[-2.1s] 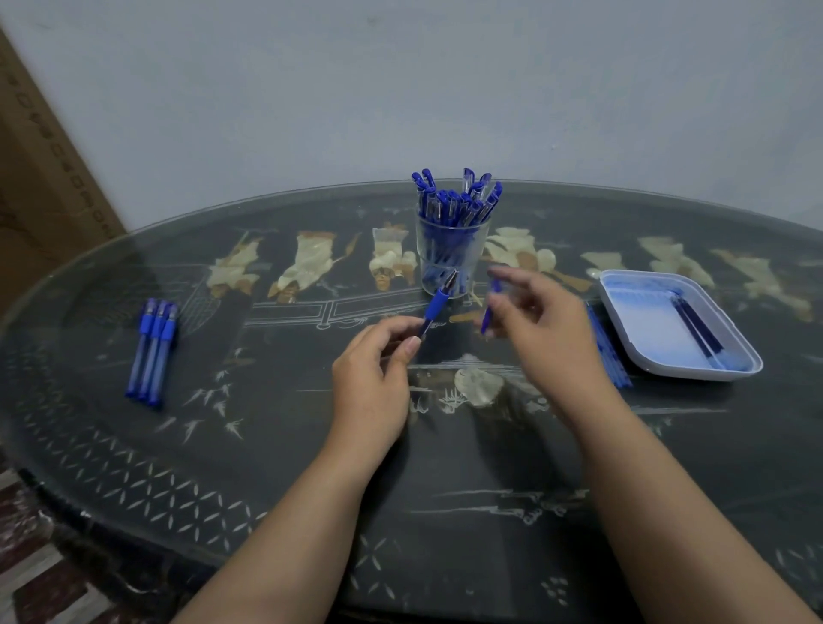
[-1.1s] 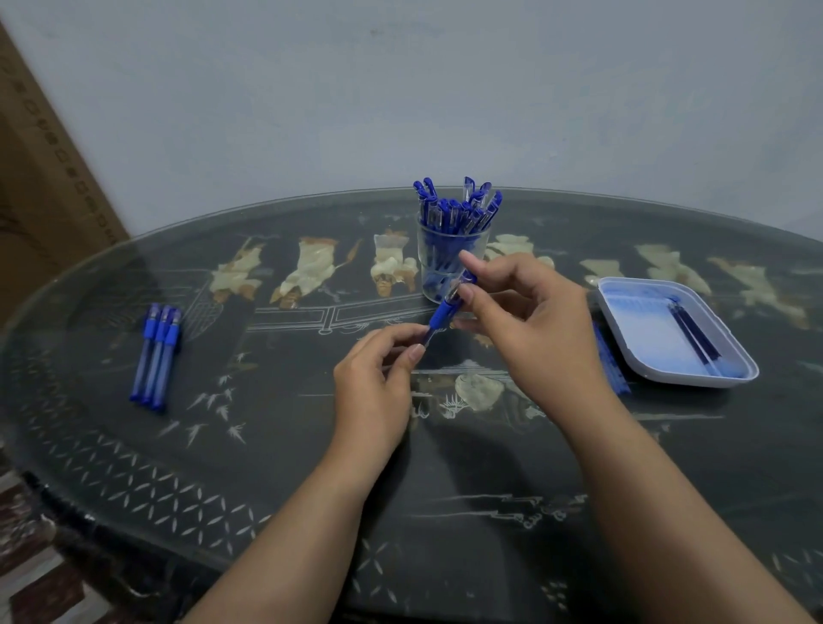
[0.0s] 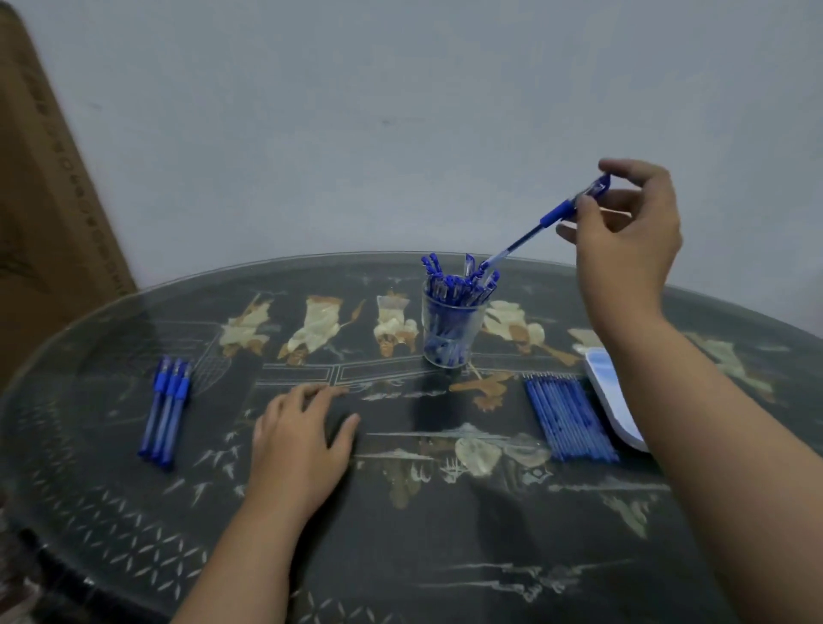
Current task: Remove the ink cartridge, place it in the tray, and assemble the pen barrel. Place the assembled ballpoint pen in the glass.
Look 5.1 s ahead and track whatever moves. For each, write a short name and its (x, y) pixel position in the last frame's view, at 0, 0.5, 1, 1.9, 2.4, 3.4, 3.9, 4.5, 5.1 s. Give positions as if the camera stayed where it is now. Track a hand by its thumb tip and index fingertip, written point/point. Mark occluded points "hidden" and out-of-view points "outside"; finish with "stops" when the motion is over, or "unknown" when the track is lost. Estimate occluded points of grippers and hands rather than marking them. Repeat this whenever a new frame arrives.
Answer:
blue ballpoint pen: (543, 225) (482, 283) (470, 303) hidden hidden hidden hidden hidden hidden
blue pen cap: (593, 192) (506, 259) (486, 281) hidden hidden hidden hidden hidden hidden
blue ballpoint pen: (176, 416) (176, 416) (176, 416) (176, 416) (174, 408) (340, 399) (494, 429) (513, 429) (532, 424)
blue pen cap: hidden hidden hidden hidden hidden (258, 382) (467, 431) (504, 423) (476, 406)
left hand: (355, 415)/(346, 392) (356, 417)/(352, 399) (357, 416)/(351, 397) (105, 444)/(107, 417) (109, 447)/(116, 420) (229, 414)/(219, 374) (449, 433)/(454, 422) (477, 433)/(481, 431) (428, 393)/(441, 419)
right hand: (585, 204)/(601, 170) (509, 258)/(515, 249) (524, 286)/(487, 272) (261, 429)/(256, 430) (171, 417)/(188, 418) (371, 423)/(361, 418) (507, 431)/(505, 424) (505, 431)/(501, 419) (518, 426)/(516, 410)

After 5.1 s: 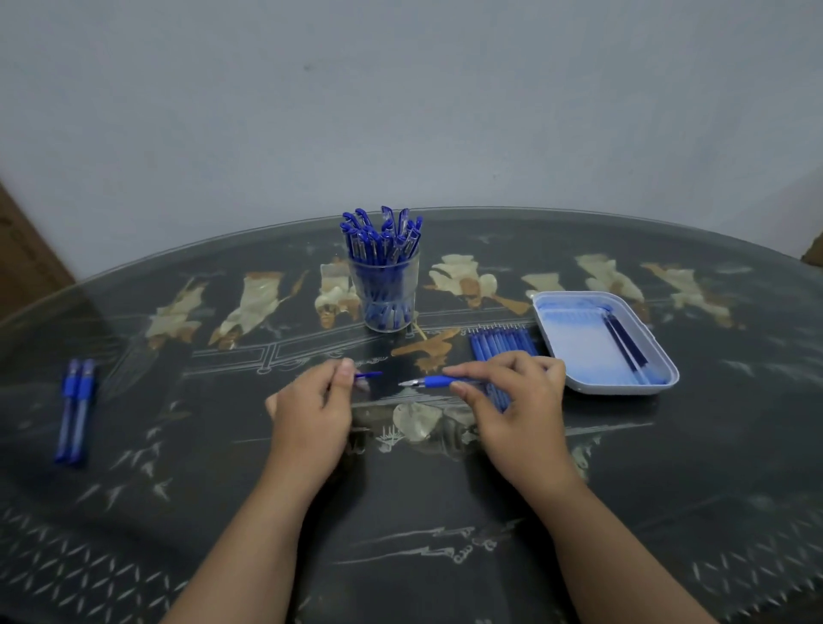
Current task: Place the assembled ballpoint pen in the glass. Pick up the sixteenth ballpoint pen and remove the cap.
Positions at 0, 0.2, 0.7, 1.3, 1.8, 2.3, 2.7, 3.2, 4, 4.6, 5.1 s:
blue ballpoint pen: (463, 382) (458, 381) (453, 383) (453, 380) (453, 379) (454, 379) (455, 378) (457, 377) (456, 375) (457, 373) (436, 385)
blue pen cap: (366, 374) (373, 383) (391, 404) stops
small silver pen tip: (408, 383) (403, 384) (404, 387) (402, 382) (404, 383) (400, 384) (379, 372) (349, 402) hidden hidden hidden
left hand: (349, 363)/(367, 389) (368, 377)/(379, 382) (412, 395)/(404, 369) (415, 386)/(411, 364) (397, 388)/(398, 387) (408, 397)/(406, 368) (378, 380)/(384, 368) (351, 410)/(355, 398) (354, 409)/(356, 394) (357, 403)/(362, 390) (425, 412)/(405, 394)
right hand: (451, 385)/(446, 369) (446, 386)/(441, 370) (438, 387)/(435, 374) (440, 384)/(435, 370) (438, 385)/(433, 369) (439, 386)/(434, 370) (442, 382)/(436, 367) (443, 381)/(437, 366) (440, 382)/(440, 365) (446, 375)/(443, 360) (428, 368)/(434, 363)

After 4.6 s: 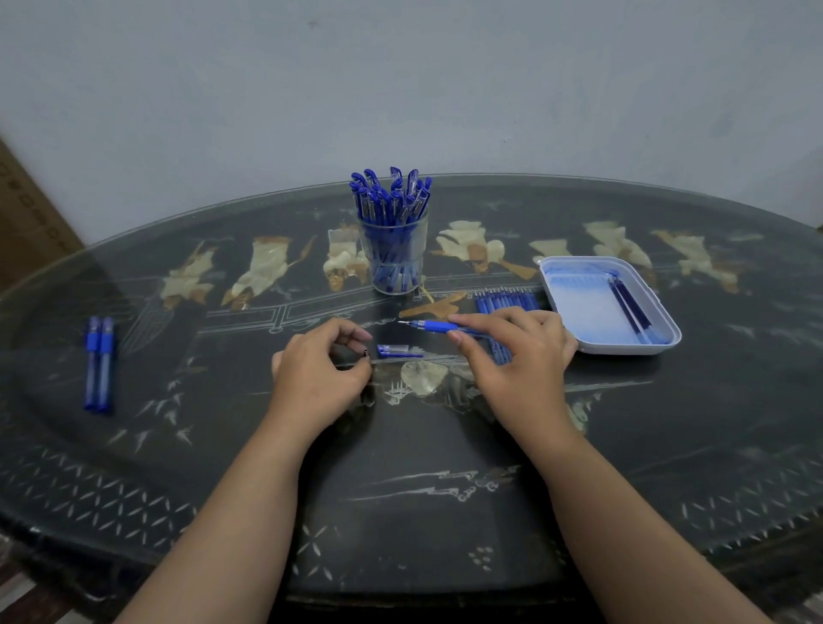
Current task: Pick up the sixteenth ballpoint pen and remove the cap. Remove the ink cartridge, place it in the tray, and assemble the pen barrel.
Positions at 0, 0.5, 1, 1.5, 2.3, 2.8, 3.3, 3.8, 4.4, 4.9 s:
blue ballpoint pen: (464, 329) (444, 340) (447, 339) (440, 342) (418, 319) (419, 318) (418, 317) (422, 308) (426, 316) (425, 314)
thin blue ink cartridge: hidden (445, 268) (488, 304) (506, 284) (488, 329) hidden hidden hidden hidden hidden
dark blue ink cartridge: (625, 306) (625, 306) (625, 306) (625, 306) (625, 306) (625, 306) (625, 306) (625, 306) (626, 289) (609, 293)
left hand: (367, 360)/(371, 346) (433, 366)/(414, 349) (426, 376)/(429, 359) (425, 372)/(427, 355) (407, 356)/(404, 339) (408, 357)/(405, 340) (408, 355)/(405, 338) (411, 347)/(412, 330) (418, 355)/(418, 335) (417, 354)/(419, 336)
right hand: (453, 331)/(451, 318) (436, 323)/(442, 319) (497, 288)/(486, 285) (516, 283)/(534, 270) (476, 315)/(476, 293) (481, 312)/(478, 289) (479, 304)/(482, 286) (587, 320)/(578, 324) (634, 328)/(617, 306) (641, 326)/(619, 297)

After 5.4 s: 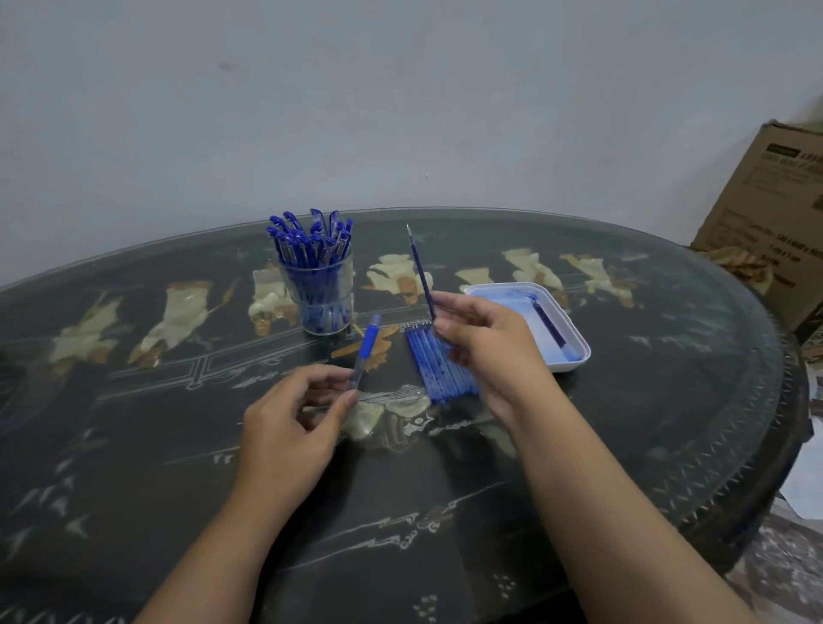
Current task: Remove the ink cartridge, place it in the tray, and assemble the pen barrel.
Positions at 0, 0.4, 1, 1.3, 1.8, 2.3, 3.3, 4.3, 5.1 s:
blue ballpoint pen: (363, 358) (376, 369) (377, 371) (373, 370) (373, 367) (371, 365) (251, 370) (279, 372) (282, 370)
small silver pen tip: hidden hidden hidden hidden hidden hidden (304, 350) (292, 335) (294, 332)
dark blue ink cartridge: (422, 275) (442, 269) (427, 273) (433, 276) (433, 271) (414, 274) hidden hidden hidden
left hand: (355, 402)/(355, 382) (356, 408)/(362, 387) (355, 409)/(362, 387) (354, 406)/(361, 385) (352, 406)/(357, 386) (351, 403)/(356, 382) (242, 400)/(245, 385) (268, 400)/(277, 385) (274, 400)/(279, 387)
right hand: (437, 331)/(425, 301) (422, 302)/(424, 269) (408, 310)/(411, 274) (412, 307)/(415, 273) (418, 306)/(419, 273) (405, 318)/(403, 291) (311, 353)/(304, 353) (280, 337)/(296, 337) (282, 339)/(279, 326)

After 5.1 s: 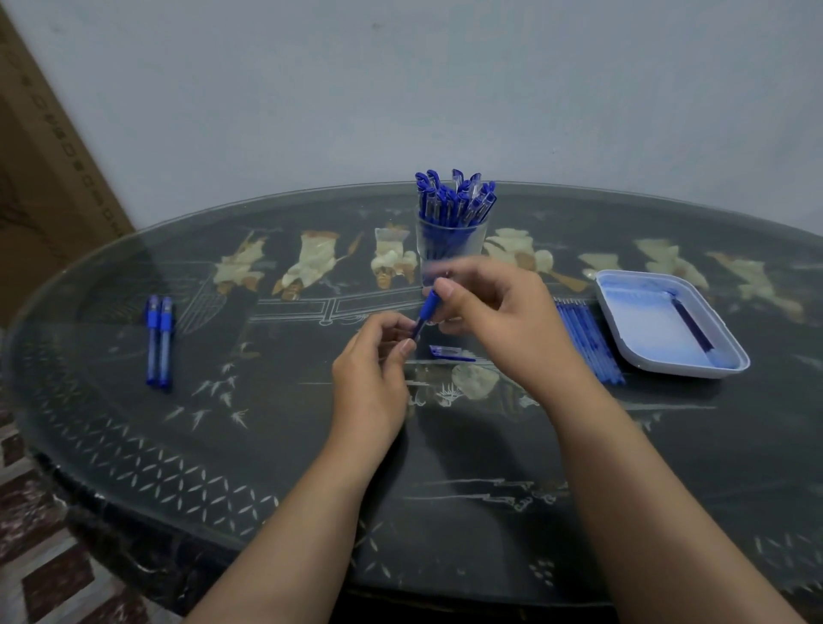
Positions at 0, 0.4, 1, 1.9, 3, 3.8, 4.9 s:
blue ballpoint pen: (423, 318) (423, 321) (412, 314) (426, 310) (427, 311) (561, 154) (470, 227)
blue pen cap: (451, 352) (451, 352) (449, 337) (445, 264) (442, 266) (620, 116) (486, 204)
small silver pen tip: (444, 283) (444, 282) (422, 274) hidden hidden hidden hidden
left hand: (404, 346)/(417, 334) (401, 346)/(417, 334) (400, 343)/(411, 329) (406, 347)/(418, 334) (412, 350)/(418, 336) (337, 350)/(327, 335) (337, 349)/(326, 332)
right hand: (434, 287)/(431, 275) (437, 293)/(449, 304) (454, 346)/(440, 323) (441, 280)/(439, 257) (431, 288)/(443, 261) (599, 133)/(639, 94) (509, 229)/(510, 188)

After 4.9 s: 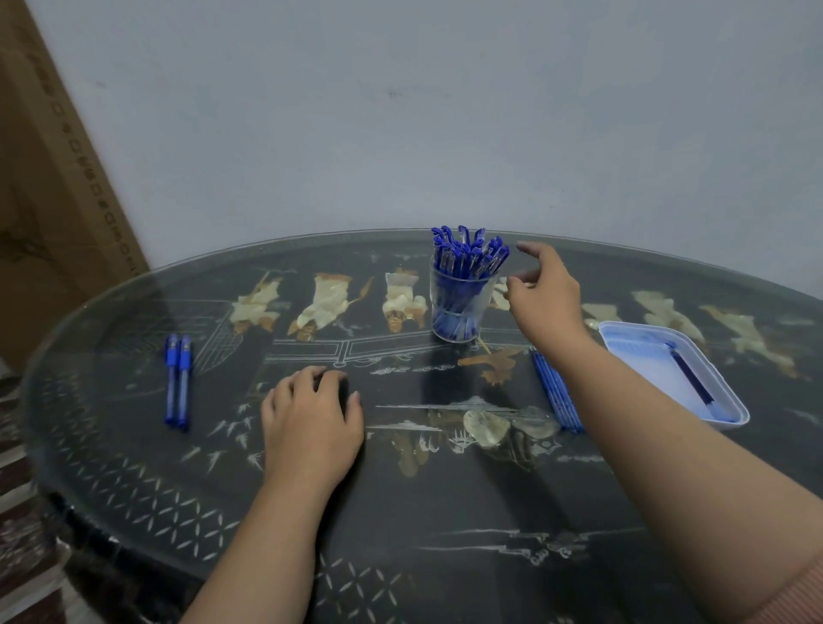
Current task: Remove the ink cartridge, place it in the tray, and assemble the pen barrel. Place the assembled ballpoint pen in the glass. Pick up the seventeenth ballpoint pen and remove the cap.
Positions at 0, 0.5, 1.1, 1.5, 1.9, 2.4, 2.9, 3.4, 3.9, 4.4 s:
blue ballpoint pen: (184, 382) (184, 382) (178, 380) (195, 374) (293, 394) (470, 413) (516, 414) (526, 414) (527, 416) (548, 413)
left hand: (353, 392)/(341, 375) (174, 391)/(160, 369) (132, 407)/(117, 382) (132, 408)/(117, 384) (166, 406)/(151, 375) (402, 411)/(423, 377) (475, 427)/(489, 399) (493, 416)/(495, 400) (481, 400)/(489, 415) (434, 383)/(457, 414)
right hand: (518, 283)/(519, 246) (379, 419)/(369, 400) (177, 394)/(192, 389) (205, 388)/(208, 391) (326, 418)/(313, 412) (501, 432)/(493, 429) (518, 424)/(504, 399) (529, 415)/(514, 402) (532, 416)/(517, 401) (537, 413)/(528, 395)

